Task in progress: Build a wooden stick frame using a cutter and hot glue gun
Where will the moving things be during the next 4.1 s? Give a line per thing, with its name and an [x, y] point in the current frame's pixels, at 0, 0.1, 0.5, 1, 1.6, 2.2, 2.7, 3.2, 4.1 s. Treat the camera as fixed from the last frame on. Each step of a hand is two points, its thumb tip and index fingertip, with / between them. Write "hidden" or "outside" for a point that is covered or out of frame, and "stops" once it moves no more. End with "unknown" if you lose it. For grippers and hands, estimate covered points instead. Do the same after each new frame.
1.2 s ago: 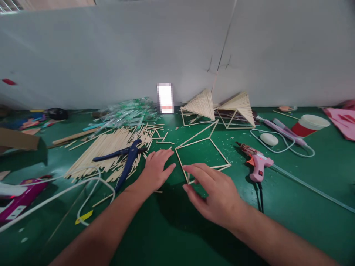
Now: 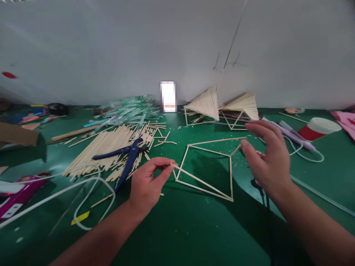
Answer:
open wooden stick frame: [207, 168] [207, 164] [204, 162] [204, 163] [202, 160] [204, 159] [205, 157] [207, 157] [202, 159]
left hand: [172, 166]/[173, 162] [171, 167]/[173, 165] [172, 168]/[172, 164] [171, 169]/[172, 168] [174, 179]/[178, 175] [173, 177]/[177, 176] [174, 177]/[178, 176] [173, 177]/[178, 174] [167, 168]/[167, 162]
right hand: [242, 143]/[242, 129] [229, 171]/[224, 161] [213, 184]/[212, 185] [214, 184]/[213, 187] [181, 180]/[178, 182] [181, 178]/[176, 179] [181, 179]/[177, 179] [181, 178]/[177, 176] [234, 186]/[228, 187]

